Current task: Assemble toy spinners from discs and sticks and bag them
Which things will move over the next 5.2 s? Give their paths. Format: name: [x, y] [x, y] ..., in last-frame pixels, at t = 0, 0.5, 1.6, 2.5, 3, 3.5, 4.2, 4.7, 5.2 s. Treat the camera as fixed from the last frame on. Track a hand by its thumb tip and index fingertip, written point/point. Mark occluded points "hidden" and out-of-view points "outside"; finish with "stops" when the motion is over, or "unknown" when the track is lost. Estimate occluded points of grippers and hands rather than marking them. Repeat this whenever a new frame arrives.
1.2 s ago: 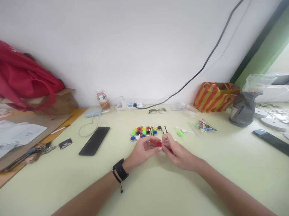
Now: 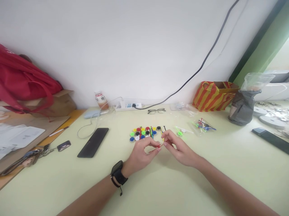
red disc: [159, 146] [158, 141] [158, 143] [158, 143] [161, 142] [174, 133] stops
red arrow stick: [157, 148] [159, 142] [158, 144] [158, 143] [160, 140] [173, 132] hidden hidden hidden
blue disc: hidden hidden hidden hidden hidden [152, 142] [158, 144] [157, 142] [154, 140]
blue arrow stick: [163, 135] [163, 135] [163, 135] [163, 135] [163, 135] [163, 135] [164, 141] [167, 137] [165, 132]
left hand: [161, 150]/[160, 148] [159, 143]/[157, 139] [159, 144]/[156, 141] [158, 143]/[156, 141] [159, 145]/[157, 134] [157, 149]/[159, 134] [158, 149]/[163, 143] [158, 146]/[162, 141] [159, 144]/[157, 140]
right hand: [165, 142]/[163, 141] [168, 136]/[164, 130] [162, 142]/[163, 145] [162, 145]/[166, 150] [165, 140]/[168, 146] [177, 134]/[179, 136] [167, 137]/[165, 138] [169, 133]/[170, 135] [171, 131]/[165, 131]

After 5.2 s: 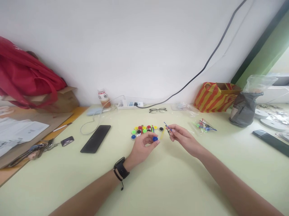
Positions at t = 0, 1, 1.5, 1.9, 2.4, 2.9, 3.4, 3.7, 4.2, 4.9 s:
blue disc: [155, 139] [159, 141] [159, 141] [159, 143] [161, 140] [161, 140] [169, 142] [179, 134] hidden hidden
blue arrow stick: [168, 129] [158, 141] [157, 141] [161, 142] [163, 141] [162, 140] [171, 143] [178, 134] [184, 134] [184, 134]
yellow arrow stick: [163, 134] [163, 134] [163, 134] [163, 134] [163, 134] [163, 134] [163, 134] [163, 134] [163, 134] [168, 132]
left hand: [160, 142]/[158, 138] [162, 145]/[163, 140] [161, 144]/[162, 140] [163, 146]/[163, 143] [161, 144]/[160, 138] [162, 144]/[160, 139] [162, 144]/[161, 140] [159, 143]/[160, 143] [159, 147]/[163, 144] [156, 146]/[161, 140]
right hand: [172, 130]/[167, 130] [163, 142]/[162, 143] [164, 141]/[163, 140] [164, 140]/[163, 137] [168, 137]/[165, 128] [163, 141]/[166, 145] [170, 143]/[176, 147] [180, 136]/[180, 136] [166, 142]/[164, 145] [170, 139]/[170, 143]

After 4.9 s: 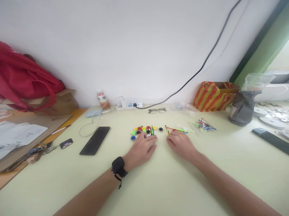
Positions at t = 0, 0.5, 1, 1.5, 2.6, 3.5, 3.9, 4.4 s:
yellow arrow stick: [167, 132] [169, 134] [169, 134] [168, 134] [168, 135] [160, 133] hidden hidden
left hand: [156, 146]/[160, 140] [156, 148]/[162, 143] [157, 148]/[162, 146] [157, 148]/[161, 146] [157, 149]/[161, 149] [158, 149]/[162, 149] [159, 149]/[163, 143] [158, 148]/[163, 143]
right hand: [170, 139]/[169, 143] [173, 139]/[174, 141] [175, 139]/[175, 140] [174, 138]/[174, 139] [172, 138]/[170, 141] [167, 139]/[159, 136] [164, 140]/[159, 137] [164, 139]/[162, 141]

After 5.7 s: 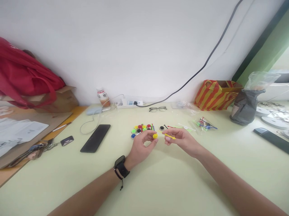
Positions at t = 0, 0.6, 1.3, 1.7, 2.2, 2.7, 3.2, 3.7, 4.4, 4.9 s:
yellow disc: [155, 136] [158, 138] [159, 141] [158, 143] [163, 143] [160, 139] [161, 142] [177, 140] hidden hidden
yellow arrow stick: [170, 136] [167, 137] [157, 142] [159, 143] [163, 146] [162, 145] [161, 147] [176, 139] hidden hidden
left hand: [158, 140]/[157, 135] [163, 145]/[161, 137] [161, 143]/[163, 140] [160, 146]/[161, 144] [162, 144]/[162, 144] [159, 140]/[159, 137] [161, 143]/[159, 140] [163, 147]/[162, 147] [163, 148]/[163, 150] [164, 148]/[163, 151]
right hand: [167, 140]/[163, 135] [170, 138]/[168, 140] [165, 143]/[164, 142] [163, 143]/[162, 142] [166, 138]/[164, 132] [169, 135]/[165, 139] [161, 144]/[165, 148] [180, 143]/[185, 143] [175, 134]/[173, 133] [174, 133]/[172, 136]

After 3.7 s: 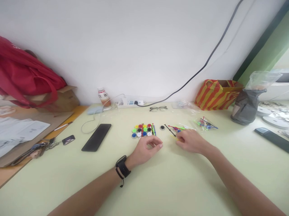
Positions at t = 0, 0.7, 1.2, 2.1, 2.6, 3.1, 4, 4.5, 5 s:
black disc: [162, 127] [162, 127] [162, 127] [163, 129] [163, 146] [164, 149] stops
black arrow stick: [170, 130] [169, 129] [169, 130] [172, 135] [170, 155] [167, 146] [163, 143] [164, 146] [163, 148]
left hand: [164, 146]/[162, 146] [164, 147]/[163, 149] [164, 148]/[163, 150] [163, 148]/[164, 150] [159, 153]/[165, 140] [165, 156]/[165, 137] [160, 140]/[156, 144] [161, 146]/[160, 147] [160, 148]/[167, 148]
right hand: [180, 142]/[186, 143] [175, 134]/[173, 133] [174, 133]/[172, 135] [173, 136]/[167, 136] [175, 155]/[168, 156] [166, 144]/[166, 148] [170, 146]/[170, 146] [173, 150]/[170, 148] [172, 149]/[171, 147]

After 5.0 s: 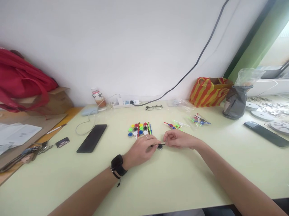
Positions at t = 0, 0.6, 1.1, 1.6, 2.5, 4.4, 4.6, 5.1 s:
red disc: [171, 125] [171, 125] [171, 125] [171, 125] [164, 137] [154, 146] stops
red arrow stick: [169, 125] [169, 125] [169, 125] [169, 125] [162, 136] [152, 145] stops
blue disc: [174, 128] [174, 128] [174, 128] [174, 128] [171, 141] [162, 151] stops
blue arrow stick: [174, 128] [174, 128] [174, 128] [174, 128] [170, 142] [163, 150] stops
yellow disc: hidden [179, 132] [179, 132] [179, 132] [177, 140] [174, 147] stops
yellow arrow stick: hidden [180, 133] [180, 133] [180, 133] [177, 140] [173, 147] stops
black disc: [160, 146] [160, 146] [160, 146] [160, 146] [161, 148] [155, 153] stops
black arrow stick: [159, 145] [162, 145] [160, 145] [160, 145] [160, 148] [155, 152] stops
green spinner: [176, 125] [176, 125] [176, 125] [176, 125] [168, 136] [162, 144] stops
clear plastic bag: [186, 107] [186, 107] [186, 107] [186, 107] [186, 107] hidden [183, 107] [157, 120]
left hand: [156, 145]/[162, 145] [158, 154]/[162, 149] [150, 145]/[156, 133] [159, 148]/[160, 138] [164, 155]/[166, 136] [149, 122]/[150, 116] [148, 113]/[149, 105] [155, 110]/[154, 114]
right hand: [167, 146]/[166, 144] [166, 146]/[165, 143] [171, 138]/[177, 150] [176, 134]/[177, 129] [174, 142]/[168, 141] unknown

